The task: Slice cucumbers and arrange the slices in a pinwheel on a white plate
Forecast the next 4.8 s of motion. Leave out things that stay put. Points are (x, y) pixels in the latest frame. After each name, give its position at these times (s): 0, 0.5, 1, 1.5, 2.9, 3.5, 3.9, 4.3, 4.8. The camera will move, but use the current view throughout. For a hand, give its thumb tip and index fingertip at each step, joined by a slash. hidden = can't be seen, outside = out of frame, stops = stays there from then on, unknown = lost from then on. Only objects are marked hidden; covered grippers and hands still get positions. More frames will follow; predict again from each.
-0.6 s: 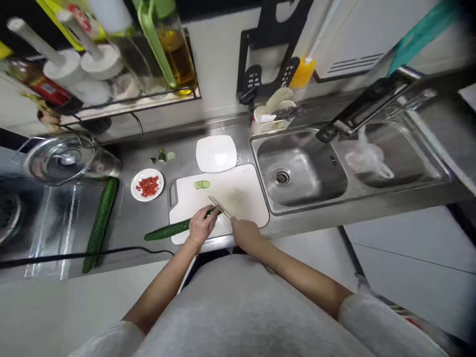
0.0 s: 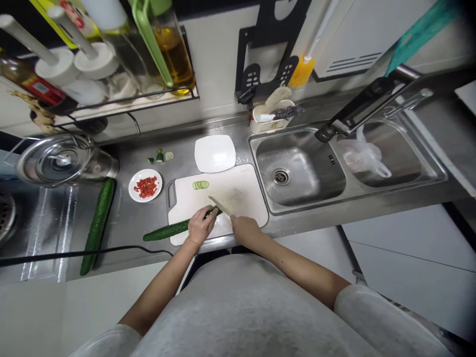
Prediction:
kitchen knife with black handle: (224, 209) (223, 209) (224, 210) (222, 208) (237, 204) (252, 200) (249, 200) stops
thin cucumber slice: hidden hidden hidden hidden (221, 193) (209, 186) stops
left hand: (214, 217)/(218, 210) (214, 216)/(218, 209) (214, 216)/(218, 209) (214, 216)/(218, 209) (222, 195)/(220, 188) (207, 188)/(207, 187) (203, 185)/(204, 182) (195, 191)/(196, 190) (211, 212)/(210, 206)
right hand: (238, 226)/(235, 224) (238, 225)/(234, 223) (238, 224)/(234, 223) (235, 223)/(232, 222) (244, 216)/(240, 202) (264, 215)/(261, 204) (261, 215)/(259, 204) (260, 214)/(259, 206) (254, 209)/(254, 211)

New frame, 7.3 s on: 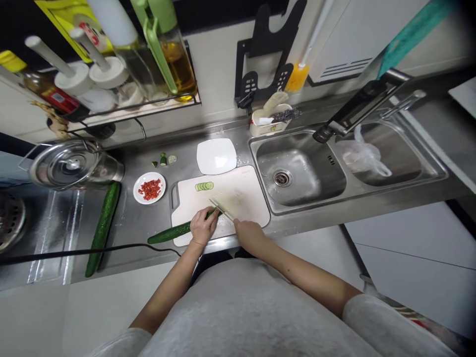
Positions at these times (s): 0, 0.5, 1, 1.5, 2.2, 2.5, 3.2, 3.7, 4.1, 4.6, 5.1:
kitchen knife with black handle: (225, 212) (226, 212) (225, 211) (223, 209) (224, 209) (223, 208) (220, 206) (231, 199) (231, 200) (250, 215) (250, 206)
thin cucumber slice: hidden hidden hidden hidden hidden hidden hidden (229, 196) (225, 192) (235, 205) (222, 189)
left hand: (215, 217)/(218, 210) (216, 217)/(219, 211) (216, 217)/(220, 210) (216, 217)/(220, 210) (216, 217)/(220, 210) (216, 216)/(220, 210) (216, 215)/(219, 209) (213, 212)/(216, 208) (208, 203)/(208, 197) (237, 207)/(235, 201) (219, 188)/(220, 189)
right hand: (242, 229)/(238, 228) (241, 229)/(236, 228) (240, 226)/(236, 226) (238, 224)/(235, 224) (236, 222)/(234, 223) (235, 222)/(233, 221) (234, 218)/(233, 218) (245, 212)/(242, 205) (243, 212)/(241, 200) (258, 223)/(252, 211) (265, 219)/(261, 207)

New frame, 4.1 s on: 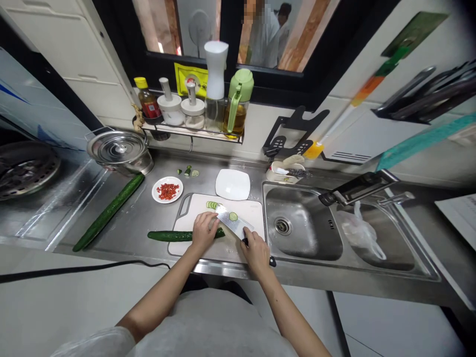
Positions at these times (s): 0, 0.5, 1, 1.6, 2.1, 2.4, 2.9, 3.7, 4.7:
kitchen knife with black handle: (236, 225) (249, 246) (251, 237) (250, 236) (251, 234) (246, 235) (241, 237) (229, 235) (227, 237)
thin cucumber slice: (234, 216) (240, 231) (231, 212) (222, 207) stops
left hand: (217, 220)/(218, 215) (241, 234)/(240, 227) (229, 211)/(229, 212) (219, 205)/(219, 205) (214, 219)/(215, 218) (221, 234)/(222, 231) (219, 232)/(223, 229) (219, 234)/(222, 231) (219, 235)/(221, 234)
right hand: (244, 241)/(245, 229) (255, 256)/(253, 242) (261, 254)/(261, 242) (263, 255)/(262, 243) (256, 246)/(256, 246) (250, 246)/(250, 247) (247, 247)/(247, 247) (238, 252)/(238, 251) (238, 257)/(234, 256)

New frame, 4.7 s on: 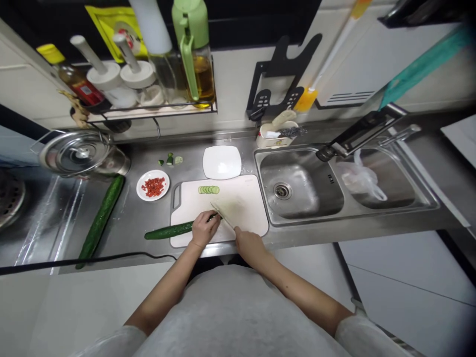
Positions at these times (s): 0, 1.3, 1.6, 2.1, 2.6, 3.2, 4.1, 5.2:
kitchen knife with black handle: (226, 219) (227, 215) (226, 214) (228, 216) (227, 217) (224, 214) (230, 204) (251, 210)
left hand: (218, 219)/(220, 217) (220, 220)/(222, 216) (220, 221)/(222, 217) (220, 221)/(223, 216) (220, 221)/(223, 216) (219, 220)/(222, 216) (214, 214)/(213, 210) (215, 193)/(216, 190)
right hand: (241, 236)/(237, 235) (240, 234)/(236, 232) (239, 233)/(236, 231) (239, 233)/(236, 232) (238, 233)/(235, 231) (236, 230)/(233, 228) (241, 221)/(239, 207) (263, 226)/(260, 214)

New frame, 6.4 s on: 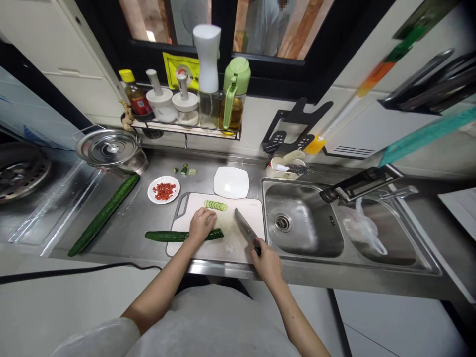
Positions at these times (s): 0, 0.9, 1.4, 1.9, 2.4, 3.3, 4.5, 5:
kitchen knife with black handle: (248, 232) (228, 237) (227, 238) (225, 239) (226, 237) stops
left hand: (214, 215)/(215, 214) (215, 234)/(219, 230) (215, 234)/(219, 231) (215, 236)/(219, 233) stops
right hand: (255, 248)/(254, 241) (238, 254)/(237, 255) (237, 258)/(235, 258) (238, 261)/(234, 259) (239, 262)/(233, 258) (238, 259)/(231, 256) (236, 259)/(231, 257) (235, 256)/(230, 253)

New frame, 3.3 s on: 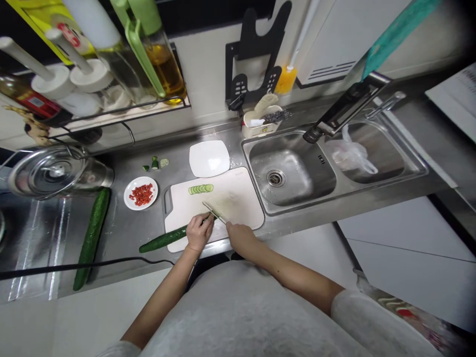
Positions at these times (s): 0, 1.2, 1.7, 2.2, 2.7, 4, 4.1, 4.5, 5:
kitchen knife with black handle: (218, 215) (221, 217) (219, 214) (219, 215) (223, 213) (228, 208) stops
cucumber with a cut end: (176, 235) (177, 235) (177, 234) (181, 229) (182, 227) (154, 222) (153, 222) (149, 221) (148, 222)
left hand: (211, 221)/(215, 215) (212, 222)/(215, 215) (212, 221)/(215, 215) (210, 219)/(213, 212) (195, 226)/(195, 214) (163, 212)/(158, 201) (163, 213)/(157, 201) (159, 216)/(159, 203) (162, 213)/(154, 202)
right hand: (237, 233)/(231, 231) (236, 233)/(231, 232) (234, 230)/(229, 229) (233, 226)/(231, 227) (232, 222)/(233, 223) (237, 219)/(238, 218) stops

